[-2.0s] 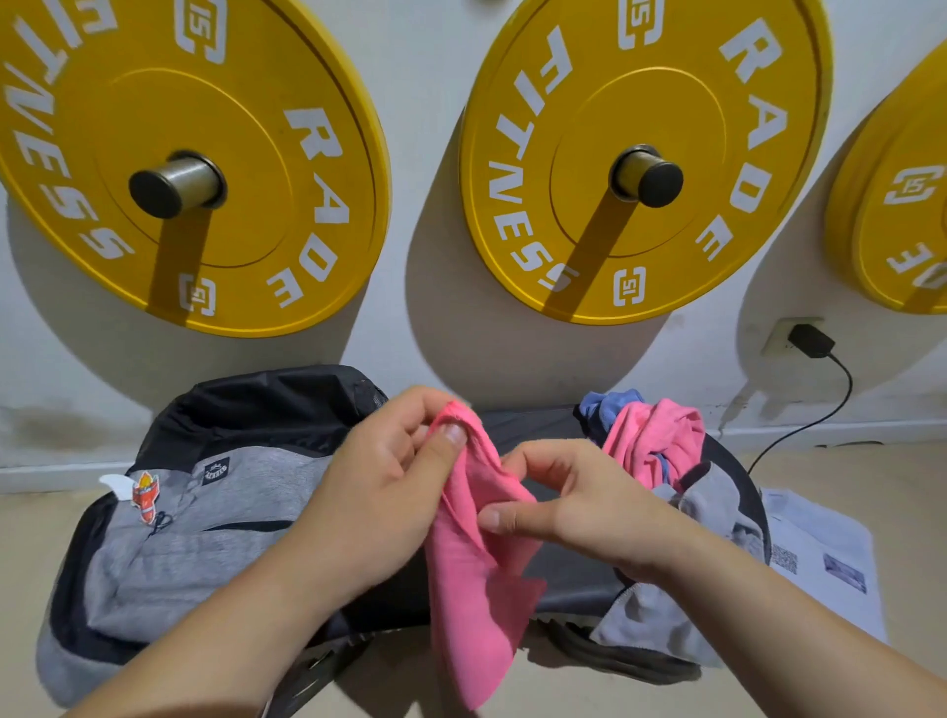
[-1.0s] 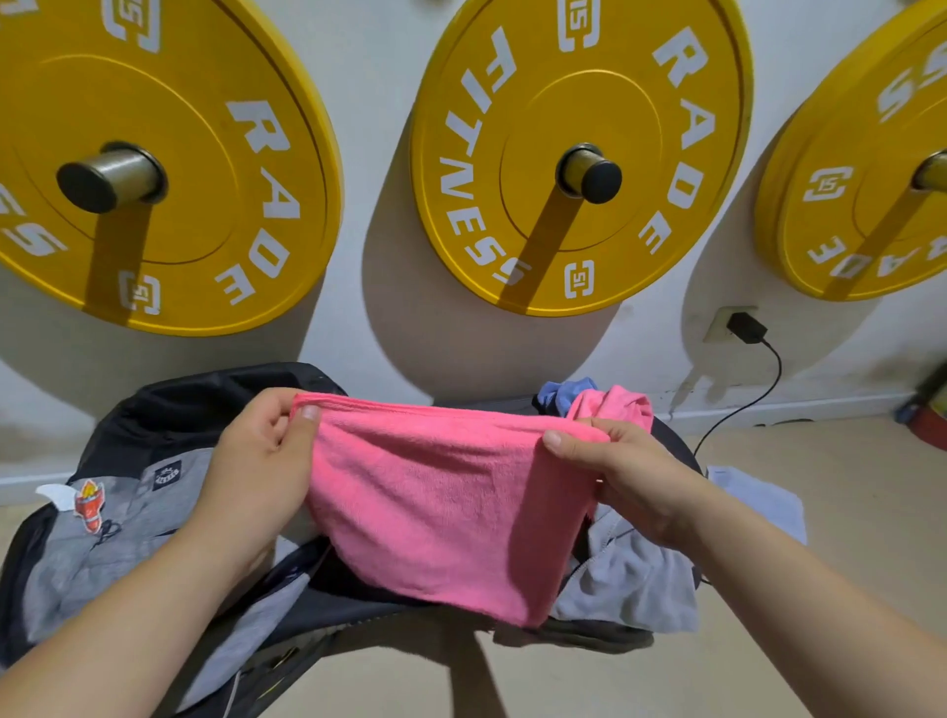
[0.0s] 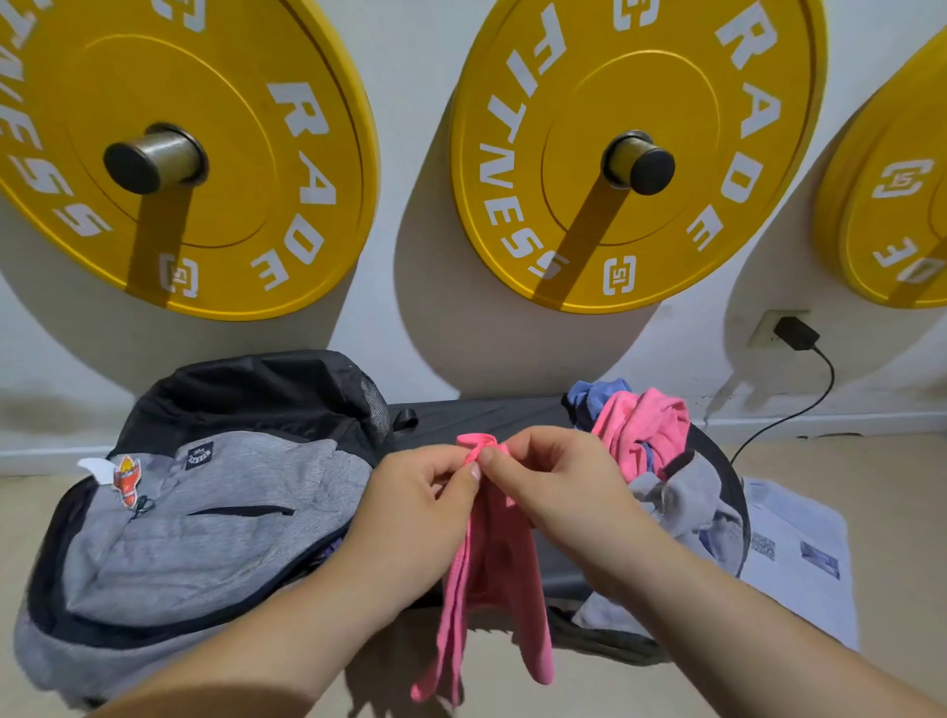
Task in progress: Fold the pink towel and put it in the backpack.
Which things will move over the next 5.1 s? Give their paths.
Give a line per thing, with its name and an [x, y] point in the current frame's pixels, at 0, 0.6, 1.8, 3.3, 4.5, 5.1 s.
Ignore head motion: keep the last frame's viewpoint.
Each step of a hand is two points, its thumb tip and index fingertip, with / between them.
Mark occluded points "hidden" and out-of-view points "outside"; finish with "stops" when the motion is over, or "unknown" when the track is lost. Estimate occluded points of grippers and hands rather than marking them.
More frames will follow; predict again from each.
pink towel: [491, 570] [485, 575] [476, 531] [458, 495] stops
left hand: [474, 461]/[503, 474] [481, 460]/[483, 495] [422, 434]/[425, 440] [414, 561]/[400, 566] [411, 563]/[429, 559] [414, 566]/[432, 564]
right hand: [483, 447]/[498, 480] [482, 447]/[489, 483] [511, 430]/[514, 437] [493, 548]/[511, 566] [503, 582]/[500, 555] [496, 542]/[510, 549]

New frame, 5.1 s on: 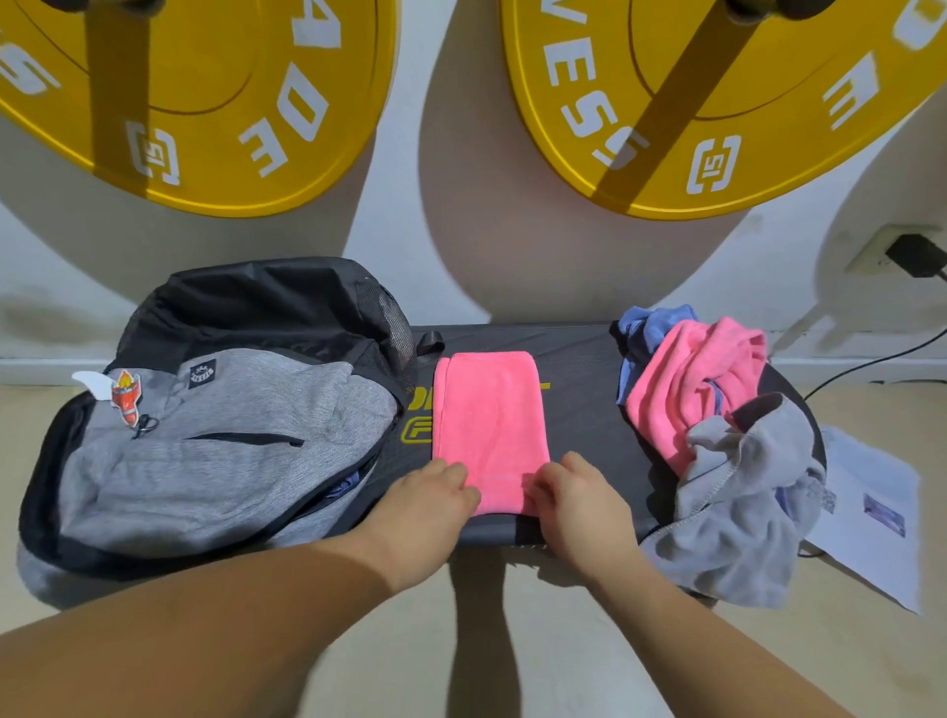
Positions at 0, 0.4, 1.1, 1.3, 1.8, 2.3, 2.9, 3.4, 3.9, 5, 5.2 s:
pink towel: [490, 434] [491, 431] [487, 427] [488, 428] [478, 450] [474, 452] [476, 446] [474, 443] [486, 467] [493, 478] [490, 478]
left hand: [440, 507]/[459, 505] [447, 506]/[464, 490] [432, 498]/[452, 500] [448, 505]/[456, 494] [429, 487]/[452, 492] [461, 517]/[462, 505] [446, 482]/[444, 475] [427, 482]/[444, 466] [438, 484]/[462, 465] [469, 497]/[465, 472] [465, 491]/[466, 460]
right hand: [532, 485]/[548, 494] [541, 506]/[549, 505] [528, 469]/[542, 477] [521, 501]/[533, 495] [526, 482]/[530, 486] [512, 466]/[546, 475] [518, 464]/[523, 459] [502, 488]/[512, 465] [513, 478]/[522, 479] [514, 451]/[535, 460] [514, 452]/[529, 463]

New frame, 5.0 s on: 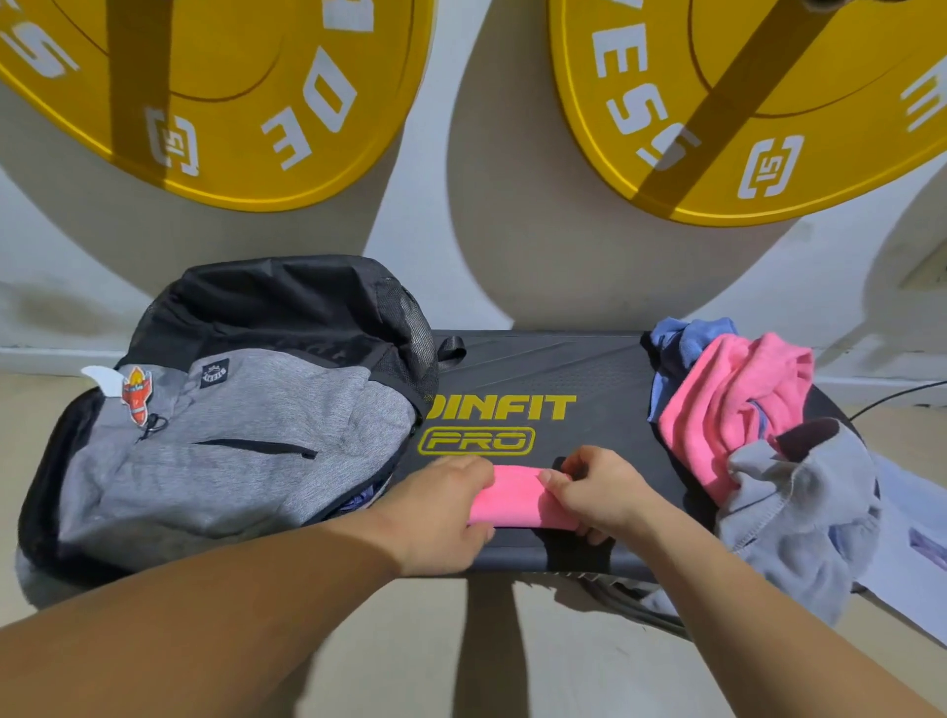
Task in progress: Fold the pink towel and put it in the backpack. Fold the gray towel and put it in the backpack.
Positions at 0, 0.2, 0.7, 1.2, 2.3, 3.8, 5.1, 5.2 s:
pink towel: [515, 497] [512, 497] [505, 499] [486, 477] [125, 553] [213, 555] hidden hidden
gray towel: [799, 518] [799, 518] [799, 518] [799, 518] [799, 518] [799, 518] [880, 578] [848, 608]
gray and black backpack: [229, 426] [229, 426] [229, 426] [229, 426] [249, 448] [247, 450] [228, 427] [228, 427]
left hand: [490, 518]/[486, 490] [485, 511]/[487, 477] [484, 522]/[477, 497] [491, 508]/[462, 459] [113, 567]/[138, 531] [231, 450]/[256, 451] [635, 450]/[630, 382] [622, 426]/[615, 326]
right hand: [539, 469]/[561, 480] [538, 471]/[554, 482] [508, 500]/[535, 475] [487, 446]/[508, 406] [245, 540]/[255, 517] [275, 430]/[271, 444] [752, 374]/[751, 399] [670, 368]/[689, 400]

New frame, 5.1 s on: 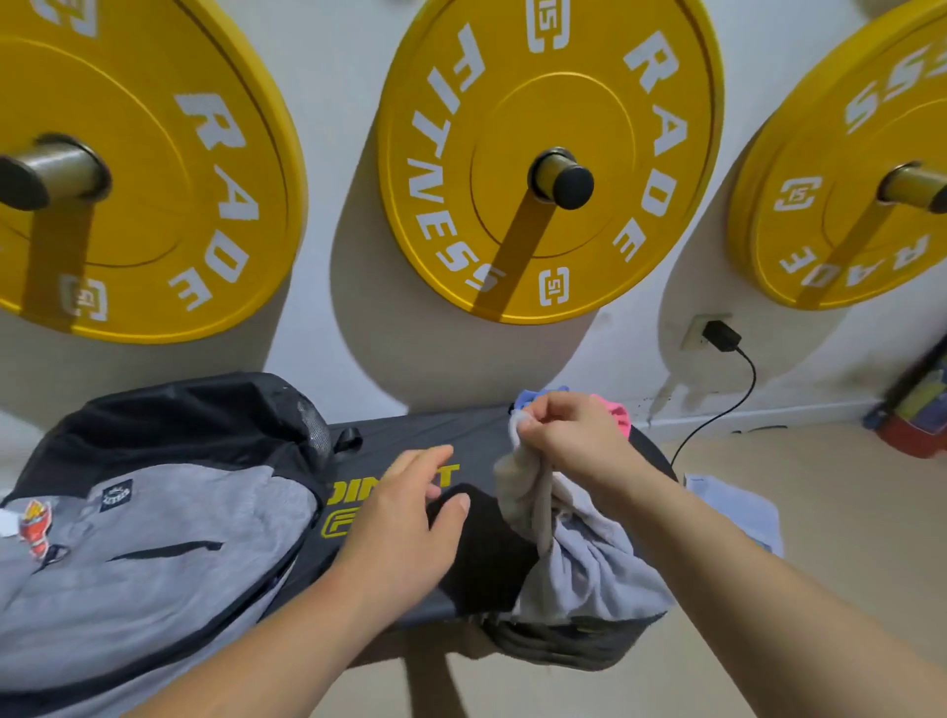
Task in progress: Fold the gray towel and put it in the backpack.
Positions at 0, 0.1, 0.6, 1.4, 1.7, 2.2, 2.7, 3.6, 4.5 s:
gray towel: [570, 540] [516, 547] [361, 621] [381, 558] [373, 625] [358, 613] [352, 545] [364, 564] [363, 573]
left hand: [461, 494]/[456, 448] [438, 478]/[428, 413] [293, 455]/[301, 486] [343, 461]/[362, 470] [323, 453]/[333, 444] [345, 476]/[362, 492] [238, 450]/[256, 465] [318, 459]/[332, 459] [358, 475]/[343, 435]
right hand: [526, 432]/[525, 448] [457, 436]/[470, 454] [387, 467]/[420, 482] [386, 442]/[409, 473] [358, 459]/[381, 482] [348, 520]/[392, 516] [432, 472]/[482, 476] [384, 481]/[416, 485] [370, 466]/[371, 443]

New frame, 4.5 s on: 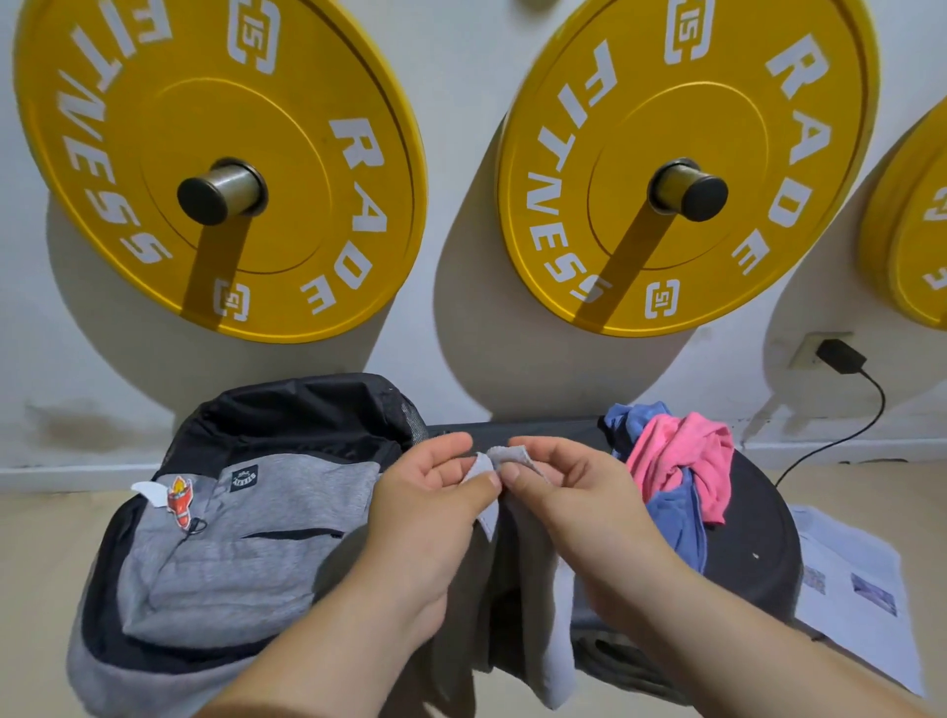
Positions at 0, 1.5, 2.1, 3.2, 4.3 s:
gray towel: [511, 577] [495, 608] [483, 583] [557, 520] [550, 392]
left hand: [494, 480]/[478, 439] [488, 489]/[513, 488] [472, 468]/[486, 466] [421, 464]/[432, 466] [421, 430]/[429, 427]
right hand: [507, 472]/[507, 449] [499, 483]/[489, 491] [504, 500]/[488, 465] [670, 436]/[671, 455] [675, 381]/[666, 397]

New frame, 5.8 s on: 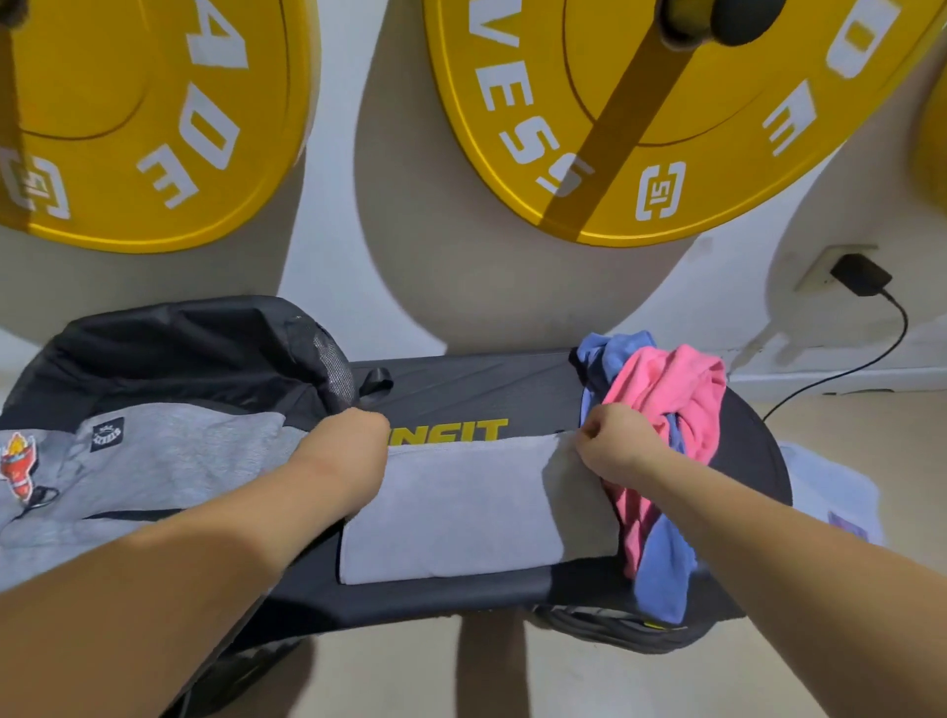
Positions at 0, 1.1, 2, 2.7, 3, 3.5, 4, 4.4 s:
gray towel: [476, 508] [501, 460] [469, 475] [458, 470] [457, 476] [456, 478] [458, 477] [456, 467]
left hand: [350, 458]/[365, 457] [456, 423]/[445, 403] [431, 608]/[413, 588] [404, 544]/[418, 537] [415, 563]/[418, 568] [388, 594]/[403, 590] [410, 566]/[424, 556] [401, 524]/[396, 524]
right hand: [586, 435]/[597, 450] [560, 507]/[591, 527] [474, 578]/[505, 562] [492, 567]/[481, 555] [486, 549]/[495, 572] [483, 533]/[498, 535] [494, 567]/[499, 566] [495, 513]/[521, 515]

